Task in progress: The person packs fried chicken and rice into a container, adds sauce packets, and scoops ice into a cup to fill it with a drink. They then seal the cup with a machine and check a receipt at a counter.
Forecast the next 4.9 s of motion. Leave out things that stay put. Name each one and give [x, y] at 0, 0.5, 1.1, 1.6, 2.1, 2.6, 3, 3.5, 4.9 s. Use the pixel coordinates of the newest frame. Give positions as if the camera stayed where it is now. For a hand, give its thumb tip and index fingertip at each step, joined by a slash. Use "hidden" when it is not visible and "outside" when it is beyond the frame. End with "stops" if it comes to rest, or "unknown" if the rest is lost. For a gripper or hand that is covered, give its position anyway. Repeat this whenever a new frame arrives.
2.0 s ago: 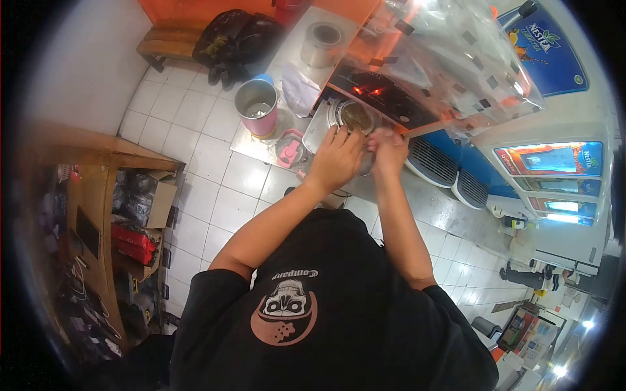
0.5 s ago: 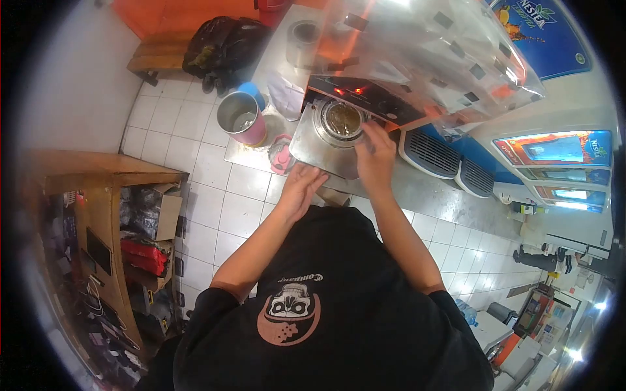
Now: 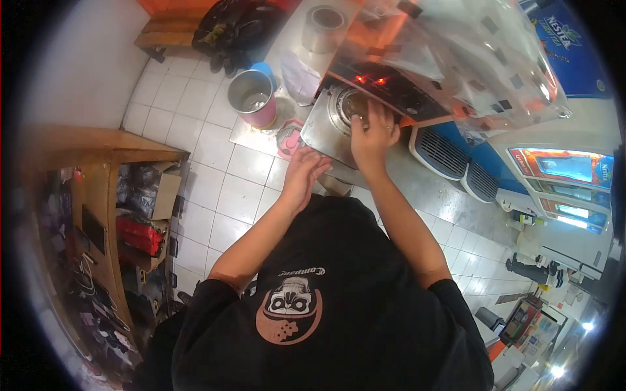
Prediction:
clear plastic cup of iced drink: [356, 108] [356, 108] [356, 108] [356, 108] [356, 108] [361, 120] [363, 123] [401, 152] outside
left hand: [316, 156]/[317, 150] [323, 161]/[330, 150] [315, 167]/[327, 155] [288, 165]/[298, 153] [296, 140]/[310, 129] [305, 127]/[331, 124] [307, 127]/[327, 123] [327, 183]/[331, 180] [307, 390]/[300, 390]
right hand: [352, 118]/[370, 98] [364, 136]/[375, 115] [358, 143]/[367, 121] [356, 122]/[370, 101] [373, 147]/[380, 125] [346, 148]/[362, 118] [345, 147]/[364, 118] [378, 175]/[413, 147] [292, 388]/outside

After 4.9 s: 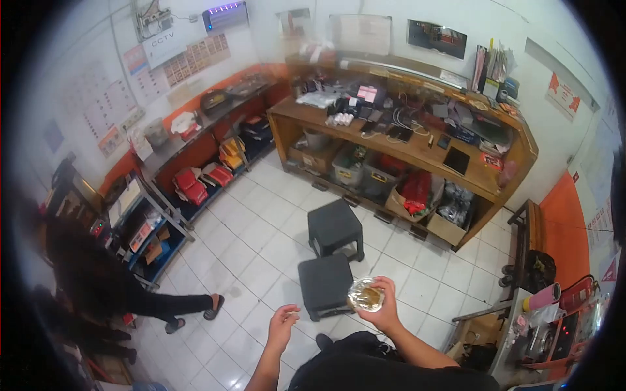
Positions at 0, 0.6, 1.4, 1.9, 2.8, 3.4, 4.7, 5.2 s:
clear plastic cup of iced drink: [367, 295] [276, 225] [259, 134] [300, 114] [311, 106] stops
left hand: [297, 316]/[297, 307] [244, 241]/[246, 234] [261, 136]/[261, 131] [303, 116]/[299, 109] [307, 124]/[305, 115] [310, 130]/[303, 122] [311, 129]/[303, 121] unknown
right hand: [358, 310]/[373, 287] [269, 235]/[278, 216] [251, 137]/[262, 125] [335, 130]/[346, 127] [371, 132]/[380, 128] [370, 132]/[381, 128] [358, 103]/[358, 106] [358, 105]/[358, 109]

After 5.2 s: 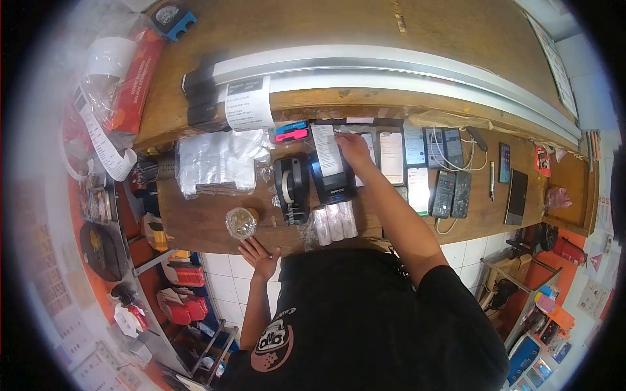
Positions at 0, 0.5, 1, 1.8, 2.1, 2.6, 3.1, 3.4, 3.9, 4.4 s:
long white printed receipt: [327, 150] [327, 154] [329, 166] [352, 249] [343, 246] [340, 246] [346, 235] [354, 219] [365, 167] [367, 180]
curled white printed receipt: hidden hidden hidden hidden hidden [364, 248] [376, 253] [423, 244] [402, 248] [382, 258]
right hand: [336, 137]/[335, 136] [331, 161]/[338, 160] [328, 196]/[332, 197] [401, 243]/[401, 234] [365, 242]/[365, 234] [355, 221]/[356, 218] [366, 232]/[370, 223] [425, 218]/[426, 217] [404, 227]/[404, 216] [369, 245]/[367, 236]

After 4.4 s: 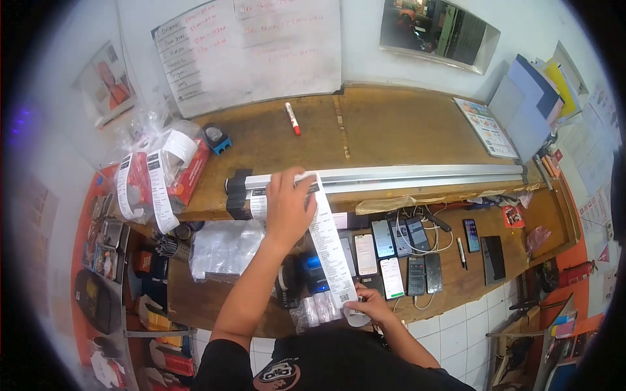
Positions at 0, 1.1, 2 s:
long white printed receipt: [331, 244] [320, 211] [308, 207]
curled white printed receipt: [358, 316] [356, 312] [346, 274]
left hand: [309, 195]/[309, 172] [324, 215]/[312, 195] [323, 274]/[332, 268]
right hand: [345, 306]/[344, 300] [345, 294]/[345, 284] [358, 259]/[361, 243]

